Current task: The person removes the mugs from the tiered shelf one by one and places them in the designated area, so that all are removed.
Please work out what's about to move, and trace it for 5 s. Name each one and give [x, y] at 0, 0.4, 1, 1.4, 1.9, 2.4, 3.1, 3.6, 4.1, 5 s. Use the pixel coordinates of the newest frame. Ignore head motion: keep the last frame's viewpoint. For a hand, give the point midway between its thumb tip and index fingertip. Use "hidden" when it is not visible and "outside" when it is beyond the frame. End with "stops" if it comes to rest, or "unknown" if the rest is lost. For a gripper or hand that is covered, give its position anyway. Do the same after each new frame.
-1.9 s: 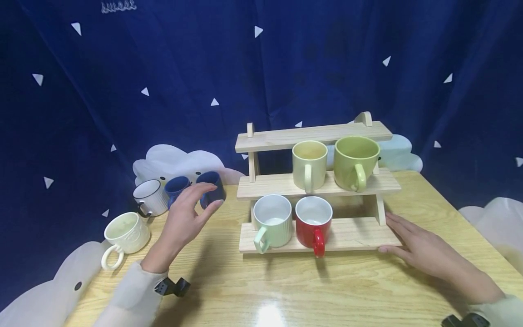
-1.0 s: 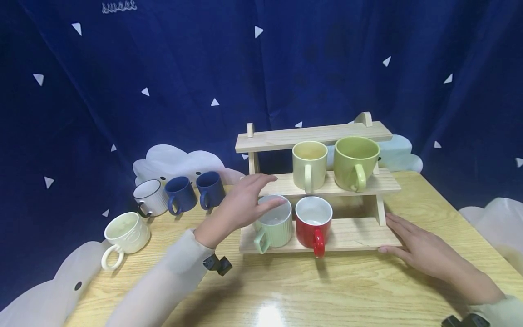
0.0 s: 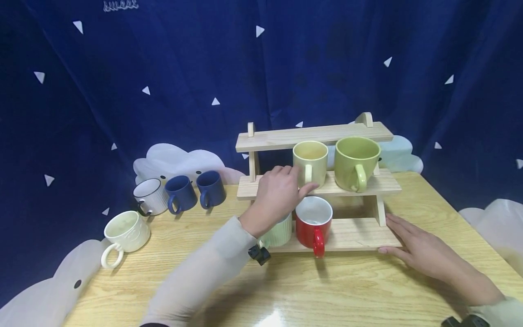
pale yellow mug: [311, 164] [310, 164] [307, 165] [303, 166] [300, 167] [300, 167] [301, 168] [295, 166] [270, 159] [220, 172]
left hand: [309, 180] [310, 180] [298, 174] [286, 172] [287, 171] [288, 175] [290, 179] [282, 177] [258, 173] [209, 187]

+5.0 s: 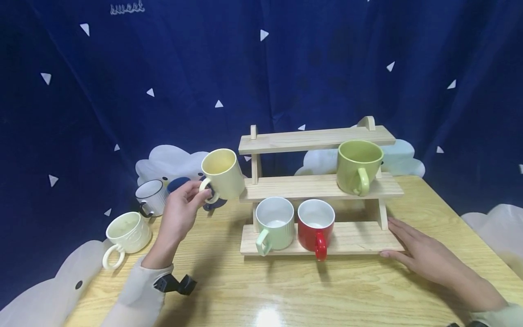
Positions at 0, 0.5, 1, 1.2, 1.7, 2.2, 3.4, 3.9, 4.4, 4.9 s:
pale yellow mug: [223, 174] [206, 186] [192, 200] [186, 206] [179, 220] [167, 229] [162, 231] stops
left hand: [212, 189] [195, 200] [183, 215] [178, 220] [169, 234] [159, 241] [147, 246] [147, 237] [179, 217] [213, 197]

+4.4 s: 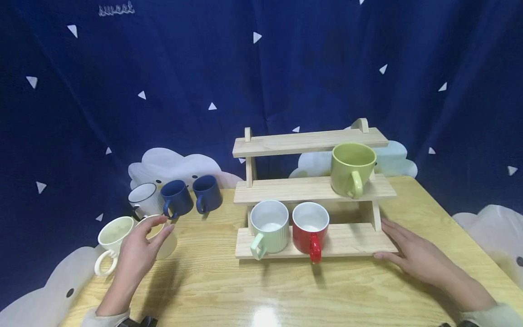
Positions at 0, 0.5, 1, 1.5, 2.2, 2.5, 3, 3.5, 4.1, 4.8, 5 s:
left hand: [172, 221] [207, 201] [244, 190] [281, 185] [326, 190] [344, 192] [360, 198] [360, 197] [337, 192] [327, 177] [326, 175]

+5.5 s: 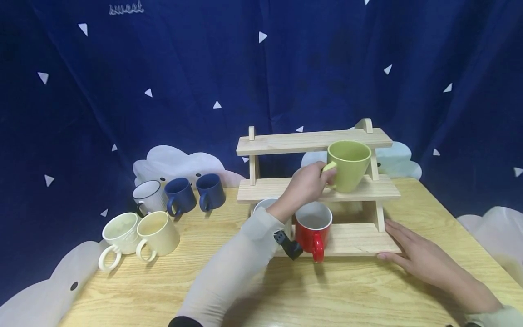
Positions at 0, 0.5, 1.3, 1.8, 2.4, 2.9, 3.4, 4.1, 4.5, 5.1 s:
olive green mug: [348, 166] [347, 167] [331, 167] [305, 156] [287, 155] [264, 156] [240, 159] [212, 177] [203, 188] [197, 203]
left hand: [335, 174] [337, 179] [317, 176] [291, 169] [274, 168] [252, 171] [229, 176] [202, 193] [194, 205] [189, 220]

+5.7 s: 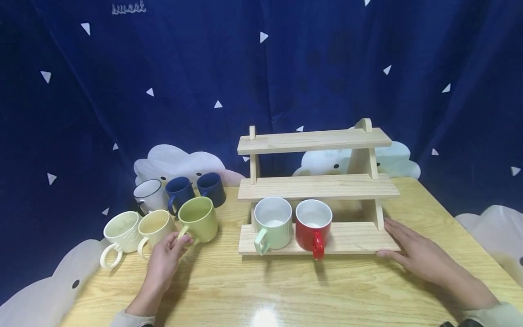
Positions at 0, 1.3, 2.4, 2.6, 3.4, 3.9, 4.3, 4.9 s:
left hand: [191, 234] [185, 239] [195, 232] [212, 226] [247, 227] [263, 238] [268, 246] [256, 241]

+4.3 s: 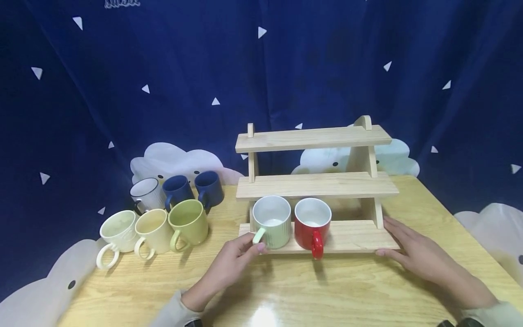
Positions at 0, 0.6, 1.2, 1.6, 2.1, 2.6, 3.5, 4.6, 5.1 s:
mint green ribbed mug: [271, 223] [268, 223] [264, 227] [253, 233] [227, 240] [197, 253] [128, 273] [78, 286] [80, 286]
left hand: [267, 245] [255, 240] [247, 237] [234, 244] [207, 256] [175, 274] [103, 301] [55, 313] unknown

